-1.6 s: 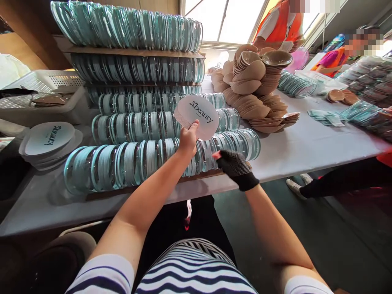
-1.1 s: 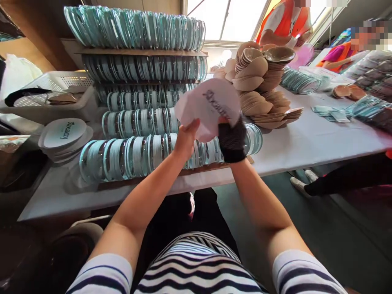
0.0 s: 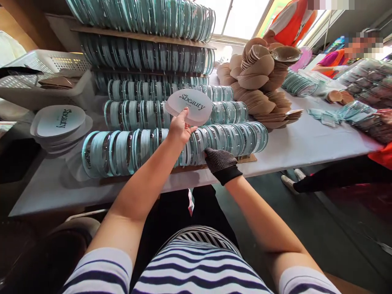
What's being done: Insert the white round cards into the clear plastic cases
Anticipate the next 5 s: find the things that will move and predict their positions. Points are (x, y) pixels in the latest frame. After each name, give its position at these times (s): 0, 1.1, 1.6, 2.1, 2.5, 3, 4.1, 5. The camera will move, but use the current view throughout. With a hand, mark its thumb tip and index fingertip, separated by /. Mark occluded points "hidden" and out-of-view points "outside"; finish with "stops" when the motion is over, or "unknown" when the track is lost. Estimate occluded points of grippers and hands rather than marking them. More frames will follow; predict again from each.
stack of white round printed cards: (189, 106) (177, 104) (173, 106) (173, 106) (171, 105) (166, 105) (152, 105) (151, 102)
white round printed card: hidden (213, 157) (189, 148) (186, 152) hidden hidden hidden hidden
left hand: (187, 108)/(184, 105) (176, 105)/(173, 99) (172, 107)/(169, 100) (171, 108)/(167, 100) (170, 108)/(168, 101) (172, 112)/(170, 108) (151, 106)/(150, 101) (152, 109)/(149, 102)
right hand: (207, 153)/(205, 155) (223, 164)/(226, 146) (189, 151)/(194, 149) (189, 154)/(190, 156) (182, 156)/(179, 154) (184, 122)/(187, 102) (175, 154)/(178, 153) (179, 119)/(184, 100)

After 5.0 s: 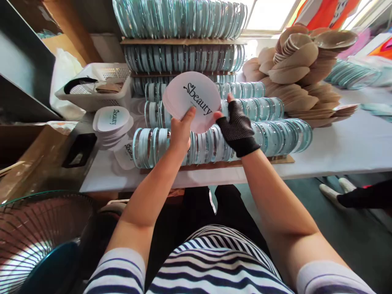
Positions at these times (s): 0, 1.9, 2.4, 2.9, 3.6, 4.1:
stack of white round printed cards: (192, 101) (162, 100) (159, 114) (156, 130) (174, 108) (179, 111)
white round printed card: hidden hidden hidden hidden (241, 102) (204, 167)
left hand: (193, 108)/(189, 102) (164, 101)/(160, 98) unknown
right hand: (219, 117)/(224, 98) (186, 158)/(185, 160) (204, 143)/(202, 132) (250, 134)/(248, 128) (246, 118)/(259, 105) (209, 172)/(209, 156)

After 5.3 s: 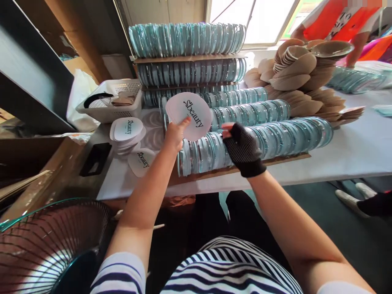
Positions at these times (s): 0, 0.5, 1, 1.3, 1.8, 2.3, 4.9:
stack of white round printed cards: (189, 115) (166, 120) (128, 131) stops
white round printed card: hidden (203, 110) (214, 171) (196, 174) (184, 158) (185, 157) hidden
left hand: (193, 116)/(187, 112) (172, 123)/(167, 118) (158, 149)/(139, 136) (179, 142)/(181, 135) (177, 144)/(177, 133) (177, 143)/(177, 133) unknown
right hand: (222, 133)/(219, 127) (215, 123)/(216, 112) (222, 178)/(224, 155) (204, 178)/(202, 155) (189, 167)/(190, 148) (188, 154)/(187, 156) unknown

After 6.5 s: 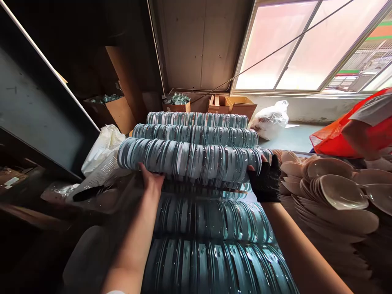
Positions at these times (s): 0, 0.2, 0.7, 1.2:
left hand: (138, 162)/(151, 158) (145, 168)/(152, 161) (158, 171)/(161, 169) (160, 164)/(165, 162)
right hand: (249, 166)/(262, 155) (250, 167)/(262, 157) (244, 169)/(260, 158) (239, 171)/(251, 157)

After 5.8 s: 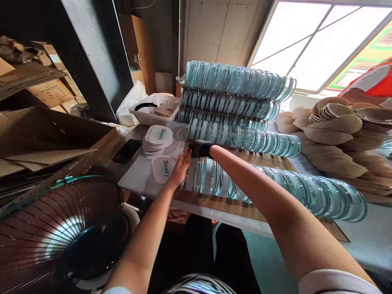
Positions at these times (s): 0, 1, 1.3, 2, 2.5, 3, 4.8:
row of clear teal plastic cases: (266, 186) (268, 193) (271, 191) (269, 190) (264, 188) (265, 189) (238, 188)
left hand: (190, 161)/(190, 156) (192, 162)/(195, 153) (203, 169)/(205, 160) (201, 168)/(204, 160) (222, 179)/(225, 167) (221, 178)/(223, 167) (229, 175)/(240, 160)
right hand: (190, 154)/(189, 154) (201, 190)/(197, 188) (208, 156)/(203, 154) (204, 203)/(200, 200) (221, 160)/(218, 156) (220, 205)/(215, 204) unknown

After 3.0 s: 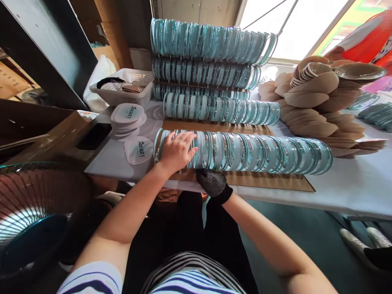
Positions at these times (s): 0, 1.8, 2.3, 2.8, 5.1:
row of clear teal plastic cases: (240, 153) (214, 156) (231, 153) (234, 154) (239, 152)
left hand: (196, 149)/(197, 137) (205, 145)/(215, 127) (214, 148)/(214, 136) (214, 149)/(214, 136) (147, 152)/(149, 147)

